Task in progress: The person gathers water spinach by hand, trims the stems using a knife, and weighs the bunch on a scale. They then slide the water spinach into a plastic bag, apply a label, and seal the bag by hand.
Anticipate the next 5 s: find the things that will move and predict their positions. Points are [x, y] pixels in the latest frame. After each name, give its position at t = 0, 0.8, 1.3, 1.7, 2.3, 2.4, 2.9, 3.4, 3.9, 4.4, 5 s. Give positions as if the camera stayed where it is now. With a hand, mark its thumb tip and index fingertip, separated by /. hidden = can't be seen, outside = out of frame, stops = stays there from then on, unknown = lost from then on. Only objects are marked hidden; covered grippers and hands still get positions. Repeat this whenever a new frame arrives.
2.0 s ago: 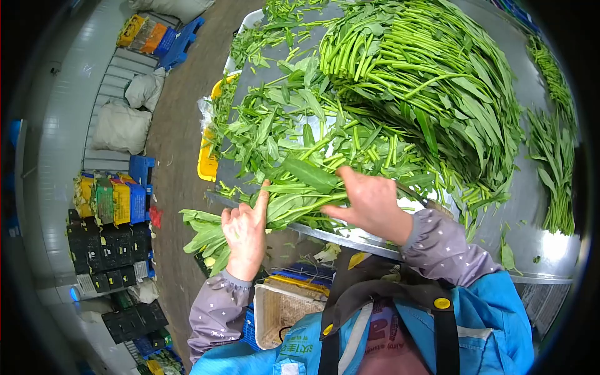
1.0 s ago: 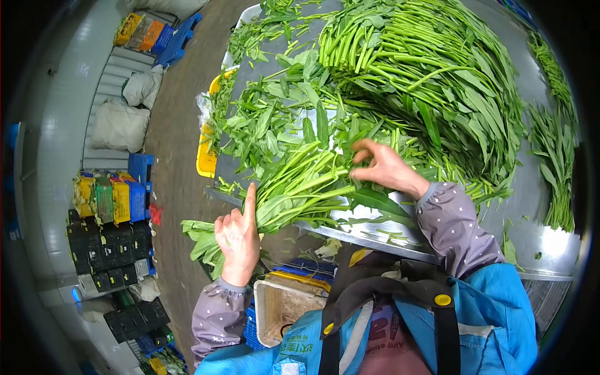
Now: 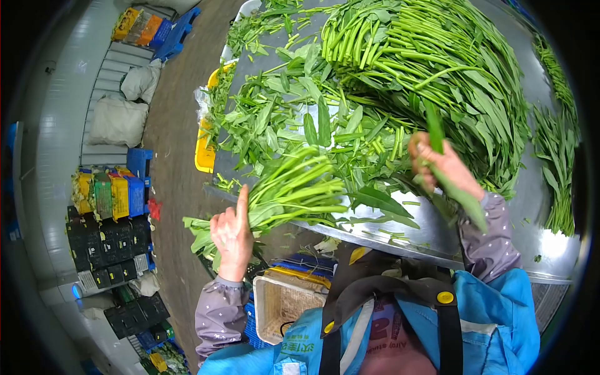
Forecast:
bunch of water spinach: [272, 202] [284, 221] [297, 224] [272, 219] [280, 224] [285, 223] [289, 224] [294, 226] [266, 220] [272, 222] [281, 218]
left hand: [237, 224]/[245, 187] [249, 233]/[262, 200] [261, 227]/[279, 199] [251, 236]/[241, 208] [260, 240]/[245, 213] [261, 239]/[248, 212] [261, 247]/[257, 216] [271, 247]/[262, 216] [281, 260]/[275, 237] [289, 260]/[284, 237] [291, 259]/[288, 234]
right hand: [419, 154]/[404, 152] [378, 137]/[372, 131] [342, 169]/[343, 163] [374, 150]/[367, 134] [380, 119]/[379, 131] [352, 156]/[344, 158] [374, 169]/[370, 170] [337, 215]/[326, 202] [345, 186]/[329, 167] [369, 113]/[363, 121] [368, 117]/[361, 123]

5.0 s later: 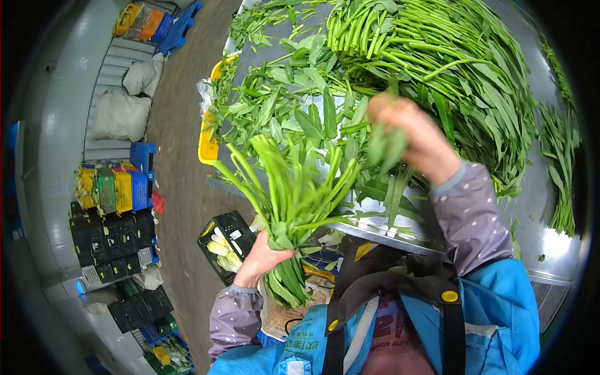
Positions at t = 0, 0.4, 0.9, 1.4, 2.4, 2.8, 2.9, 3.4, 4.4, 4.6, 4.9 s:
bunch of water spinach: [286, 211] [276, 223] [289, 230] [294, 234] [311, 243] [326, 253] [328, 255] [333, 252] [332, 251] [333, 249] [333, 254]
left hand: [296, 253]/[293, 227] [288, 257]/[292, 240] [299, 275]/[305, 254] [301, 278]/[307, 256] [312, 287]/[322, 261] [317, 306]/[332, 271] [316, 309]/[333, 274] [318, 310]/[337, 278] [322, 305]/[332, 271] [321, 305]/[333, 274] [323, 305]/[337, 277]
right hand: [377, 107]/[370, 114] [346, 163]/[345, 138] [334, 147]/[330, 147] [347, 149]/[349, 153] [336, 179]/[326, 156] [355, 233]/[346, 218] [359, 239]/[350, 225] [359, 230]/[356, 223] [365, 243]/[359, 234] [372, 188]/[368, 185] [342, 228]/[334, 219]

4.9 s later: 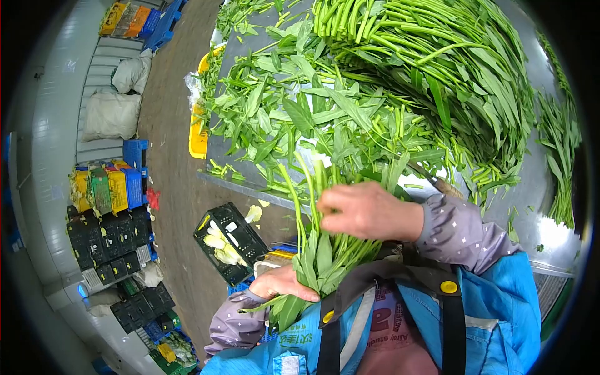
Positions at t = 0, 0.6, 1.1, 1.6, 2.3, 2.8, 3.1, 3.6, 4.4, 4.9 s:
bunch of water spinach: [326, 248] [290, 231] [314, 178] [224, 218] [323, 156] [373, 102] [476, 118] hidden hidden hidden
left hand: [317, 302]/[331, 271] [296, 278]/[302, 246] [321, 227]/[302, 189] [226, 229]/[234, 209] [352, 222]/[367, 206] [385, 199]/[385, 183] [438, 204]/[433, 188] [529, 250]/[527, 240] unknown
right hand: [333, 222]/[324, 213] [386, 134]/[380, 131] [313, 200]/[315, 157] [290, 176]/[277, 145] [369, 209]/[370, 194] [390, 201]/[399, 183] [444, 215]/[449, 199] [504, 251]/[514, 231] unknown

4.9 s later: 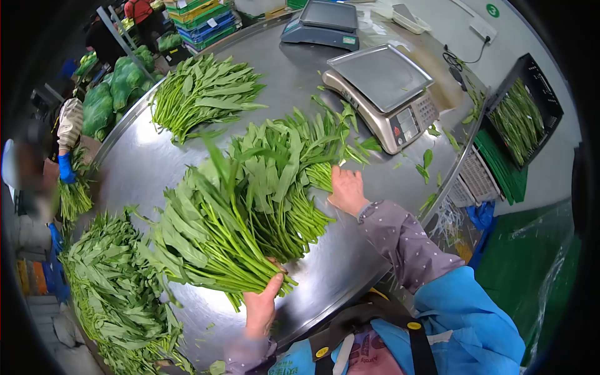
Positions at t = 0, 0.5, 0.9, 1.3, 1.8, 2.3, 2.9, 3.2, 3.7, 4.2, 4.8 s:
bunch of water spinach: [214, 234] [319, 161] [418, 16] [411, 45] [413, 49] [413, 49] [413, 49] [413, 49] [413, 49] [395, 57] [445, 28]
second bunch of water spinach: [309, 150] [302, 64] [399, 25] [408, 60] hidden hidden hidden hidden hidden hidden hidden
brown plastic sheet: [441, 84] [441, 84] [441, 84] [441, 84] [435, 77] [449, 76] [451, 68] stops
few water spinach stalks: hidden hidden hidden hidden hidden [376, 70] [367, 61] [322, 121] [357, 90] [357, 90] hidden
left hand: [281, 275]/[272, 261] [331, 208]/[312, 196] [416, 61]/[404, 57] [406, 76]/[387, 78] [395, 98]/[370, 95] [390, 105]/[374, 100] [378, 83]/[370, 81] [334, 149]/[320, 145] [381, 87]/[361, 86] [390, 67]/[385, 76] [449, 49]/[442, 47]
right hand: [331, 194]/[337, 173] [379, 83]/[372, 66] [417, 52]/[420, 43] [423, 80]/[422, 67] [441, 101]/[441, 91] [446, 91]/[444, 84] [407, 92]/[400, 80] [422, 71]/[418, 61] [430, 67]/[425, 63] [400, 64]/[400, 70] [458, 49]/[456, 39]

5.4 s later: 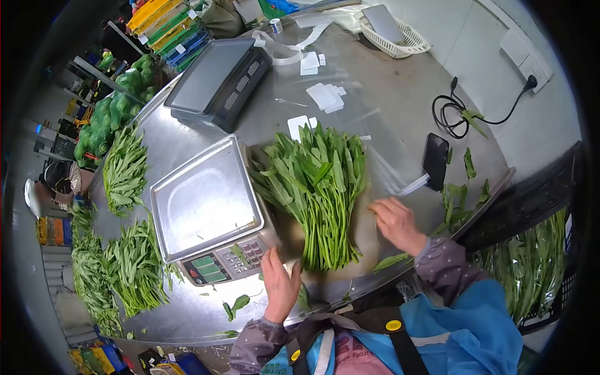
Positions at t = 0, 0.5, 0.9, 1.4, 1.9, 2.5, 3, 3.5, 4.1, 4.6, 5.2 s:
bunch of water spinach: [317, 192] [325, 217] [373, 280] [377, 273] [368, 247] [364, 245] [370, 239] [368, 238] [376, 236] [380, 228] [376, 236]
brown plastic sheet: [361, 239] [346, 269] [314, 307] [308, 312] [326, 305] stops
left hand: [297, 261]/[277, 243] [279, 241]/[280, 230] [313, 258]/[322, 255] [313, 251]/[318, 246] [304, 239]/[308, 233] [337, 237]/[334, 234] [339, 241]/[339, 237] [338, 240]/[338, 237] [355, 222]/[356, 210] [349, 230]/[358, 224] [345, 223]/[348, 208]
right hand: [375, 218]/[372, 208] [375, 249]/[377, 249] [341, 328]/[347, 325] [341, 328]/[345, 321] [351, 304]/[352, 301] [378, 207]/[376, 200] [368, 225]/[370, 223] [372, 199]/[376, 190] [382, 196]/[382, 196] [377, 238]/[374, 243] [423, 315]/[424, 311]

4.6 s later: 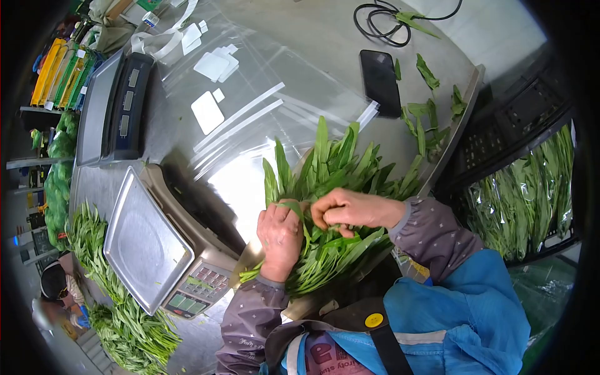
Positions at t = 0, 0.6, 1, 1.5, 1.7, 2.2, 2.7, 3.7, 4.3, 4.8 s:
bunch of water spinach: [328, 206] [331, 210] [333, 215] [331, 214] [325, 222] [328, 220] [330, 219] [331, 219] [306, 226] [321, 242]
brown plastic sheet: [305, 300] [305, 300] [305, 300] [305, 300] [305, 300] [305, 300] [305, 300] [319, 307] [322, 316] [312, 324]
left hand: [294, 216]/[302, 205] [287, 209]/[282, 190] [277, 216]/[272, 201] [282, 191]/[272, 184] [278, 199]/[269, 192] [277, 203]/[267, 201] [284, 216]/[283, 203] [250, 240]/[253, 235] [226, 256]/[225, 246] [237, 258]/[238, 250]
right hand: [328, 221]/[327, 229] [428, 268]/[428, 261] [413, 251]/[414, 246] [401, 212]/[402, 207] [334, 206]/[333, 197] [287, 203]/[291, 193] [306, 209]/[311, 204] [389, 285]/[388, 281] [390, 311]/[387, 314] [383, 320]/[382, 319]

